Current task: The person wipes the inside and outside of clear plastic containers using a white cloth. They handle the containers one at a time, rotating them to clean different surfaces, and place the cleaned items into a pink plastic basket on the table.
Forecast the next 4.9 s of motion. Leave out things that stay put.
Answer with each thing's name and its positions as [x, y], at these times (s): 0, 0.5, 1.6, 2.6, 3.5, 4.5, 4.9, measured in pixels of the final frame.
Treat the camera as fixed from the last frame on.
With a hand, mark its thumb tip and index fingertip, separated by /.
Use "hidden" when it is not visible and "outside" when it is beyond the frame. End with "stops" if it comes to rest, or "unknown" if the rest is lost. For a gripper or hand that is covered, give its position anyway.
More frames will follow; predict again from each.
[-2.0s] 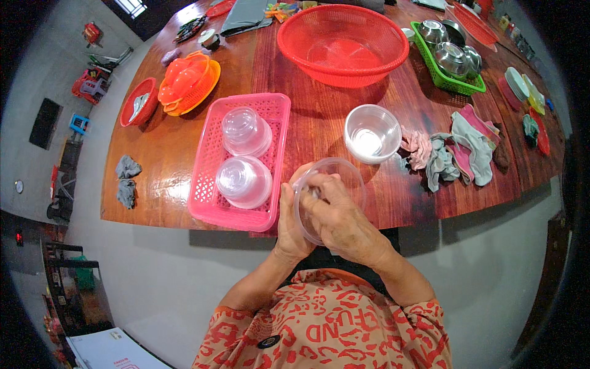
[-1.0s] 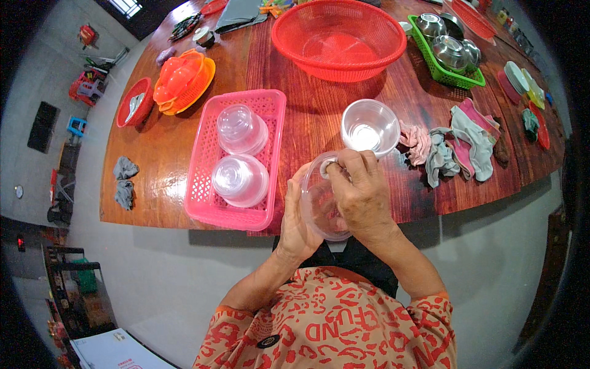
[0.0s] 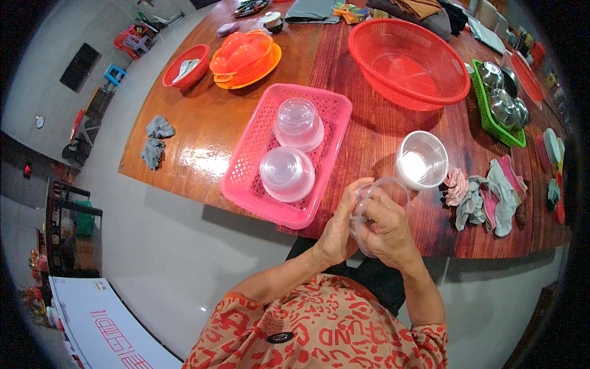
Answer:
clear plastic container: [378, 214] [375, 214] [377, 222] [357, 210] [378, 203] [382, 213] [383, 218]
white cloth: [361, 212] [366, 201] [399, 204] [413, 229] [380, 234] [377, 215] [385, 213]
left hand: [347, 190]/[372, 181] [339, 186]/[367, 180] [350, 189]/[373, 186] [315, 183]/[359, 183] [376, 206]/[385, 197] [373, 230]/[382, 209] [370, 245]/[376, 244]
right hand: [360, 223]/[358, 211] [366, 217]/[368, 208] [390, 215]/[392, 200] [418, 235]/[416, 223] [376, 234]/[384, 221] [376, 217]/[379, 203] [386, 213]/[386, 202]

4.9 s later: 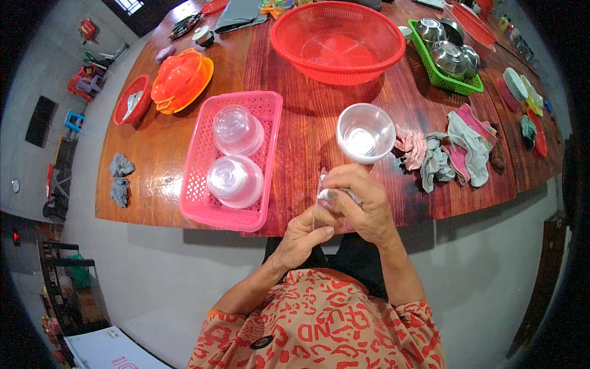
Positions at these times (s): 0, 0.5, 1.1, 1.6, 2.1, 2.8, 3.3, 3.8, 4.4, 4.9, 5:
clear plastic container: [336, 201] [333, 199] [334, 207] [337, 221] [333, 218] [324, 219] [319, 203] [323, 206] [323, 199] [330, 204] [324, 201]
white cloth: [332, 196] [322, 200] [334, 205] [347, 203] [352, 185] [334, 190] [346, 180] [344, 191] [353, 221] [346, 195] [341, 191]
left hand: [329, 231]/[335, 228] [325, 218]/[331, 200] [328, 226]/[329, 229] [336, 247]/[340, 234] [341, 248]/[335, 242] [327, 258]/[319, 253] [313, 234]/[305, 229] [327, 241]/[317, 233] [315, 214]/[324, 221] [323, 216]/[333, 227] [317, 210]/[328, 221]
right hand: [333, 196]/[330, 185] [324, 215]/[320, 201] [331, 208]/[328, 199] [339, 210]/[337, 202] [343, 190]/[340, 182] [340, 188]/[333, 185] [355, 190]/[352, 172] [342, 220]/[344, 197] [337, 231]/[354, 210] [351, 180]/[350, 182] [345, 190]/[344, 181]

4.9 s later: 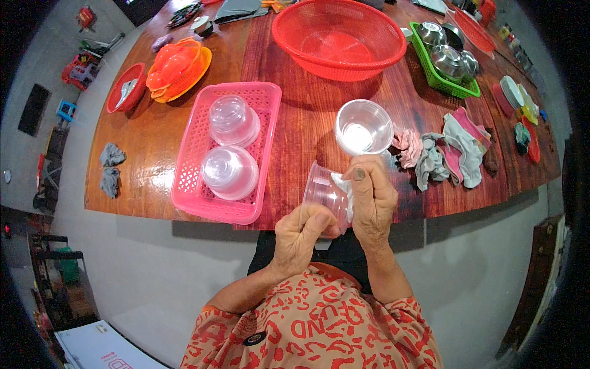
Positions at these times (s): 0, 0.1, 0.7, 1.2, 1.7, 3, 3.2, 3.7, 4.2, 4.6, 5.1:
clear plastic container: [328, 197] [323, 195] [321, 198] [319, 192] [315, 190] [322, 197] [317, 191] [314, 187] [323, 189] [334, 209] [316, 189]
white cloth: [345, 189] [340, 185] [344, 188] [327, 213] [341, 186] [355, 184] [355, 188] [326, 201] [317, 209] [346, 190] [352, 196]
left hand: [322, 210]/[330, 221] [315, 204]/[325, 215] [299, 197]/[313, 208] [285, 184]/[302, 201] [296, 187]/[309, 199] [296, 198]/[311, 211] [283, 186]/[300, 200] [284, 178]/[302, 184] [298, 196]/[321, 204] [312, 219]/[329, 233] [274, 181]/[298, 200]
right hand: [351, 174]/[350, 176] [345, 183]/[344, 175] [344, 196]/[352, 174] [329, 222]/[333, 204] [341, 197]/[342, 175] [357, 183]/[353, 170] [359, 186]/[356, 171] [322, 215]/[324, 196] [319, 223]/[316, 208] [349, 190]/[342, 181] [351, 184]/[338, 180]

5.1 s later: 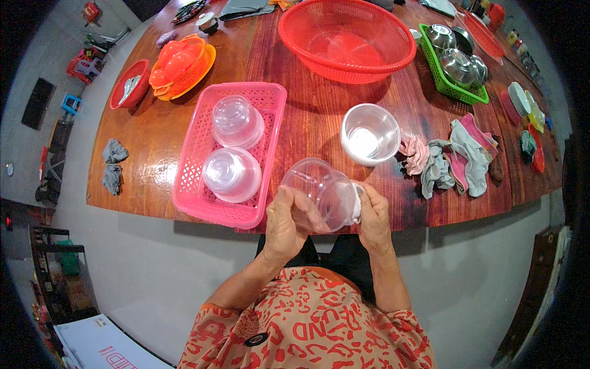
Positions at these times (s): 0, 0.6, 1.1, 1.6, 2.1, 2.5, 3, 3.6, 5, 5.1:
clear plastic container: [320, 196] [324, 191] [328, 198] [330, 200] [330, 198] [315, 193] [235, 123] [231, 117] [236, 119] [236, 119]
white cloth: [356, 203] [323, 190] [324, 223] [359, 235] [354, 238] [349, 236] [298, 182] [262, 155] [401, 168] [402, 167]
left hand: [276, 187]/[300, 206] [301, 187]/[326, 185] [297, 188]/[325, 193] [314, 200]/[326, 201] [333, 226]/[321, 184] [321, 228]/[303, 174] [256, 150]/[210, 109] [243, 139]/[212, 106] [349, 140]/[335, 145] [350, 140]/[336, 144]
right hand: [356, 191]/[342, 186] [328, 211]/[326, 196] [330, 234]/[328, 225] [363, 224]/[355, 204] [355, 226]/[349, 199] [350, 225]/[343, 194] [298, 170]/[290, 132] [257, 140]/[260, 115] [396, 141]/[401, 152] [398, 142]/[402, 152]

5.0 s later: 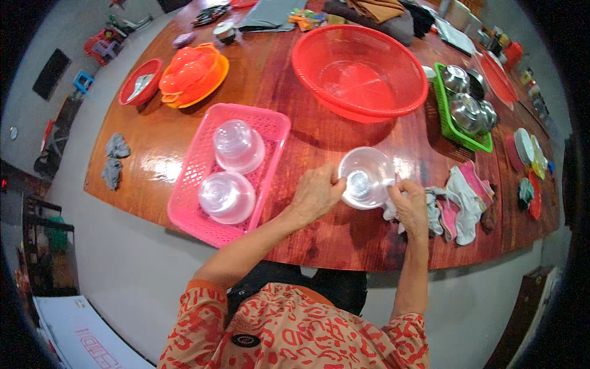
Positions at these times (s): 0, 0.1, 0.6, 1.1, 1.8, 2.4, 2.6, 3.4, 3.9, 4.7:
clear plastic container: [367, 177] [368, 176] [361, 208] [320, 232] [317, 246] [318, 248] [318, 253] [314, 251] [317, 248] [317, 254]
white cloth: [392, 212] [392, 212] [387, 244] [347, 262] [337, 280] hidden hidden [291, 251] [306, 250] hidden
left hand: [345, 180]/[330, 181] [345, 179]/[331, 182] [331, 211]/[319, 215] [295, 234]/[290, 242] [282, 220]/[316, 217] [288, 219]/[320, 223] [289, 220]/[320, 226] [289, 219]/[320, 228] [289, 217]/[318, 220] [290, 220]/[319, 221]
right hand: [392, 185]/[394, 196] [393, 187]/[395, 196] [392, 217]/[392, 227] [345, 238]/[346, 247] [341, 256]/[339, 264] [318, 258]/[322, 249] [314, 267]/[317, 257] [294, 263]/[293, 254] [309, 242]/[312, 239] [311, 245]/[314, 237]

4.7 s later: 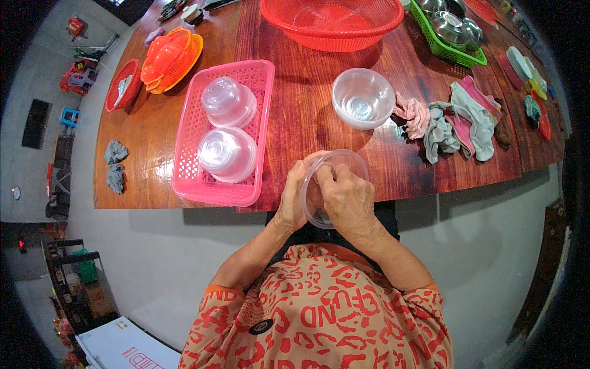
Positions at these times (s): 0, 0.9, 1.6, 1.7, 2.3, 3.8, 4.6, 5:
clear plastic container: [334, 188] [336, 185] [333, 186] [332, 186] [329, 172] [333, 184] [322, 174] [324, 177]
white cloth: hidden [319, 205] [323, 196] [318, 200] [310, 191] [343, 161] [316, 148] [296, 192]
left hand: [297, 159]/[328, 155] [299, 161]/[327, 153] [294, 158]/[323, 149] [294, 157]/[324, 148] [284, 164]/[321, 143] [294, 157]/[332, 156] [285, 162]/[319, 149] [278, 159]/[322, 148]
right hand: [326, 182]/[326, 172] [323, 197]/[323, 190] [326, 205]/[324, 197] [324, 207]/[321, 199] [315, 211]/[314, 196] [342, 176]/[340, 159] [324, 163]/[326, 153] [306, 202]/[302, 190]

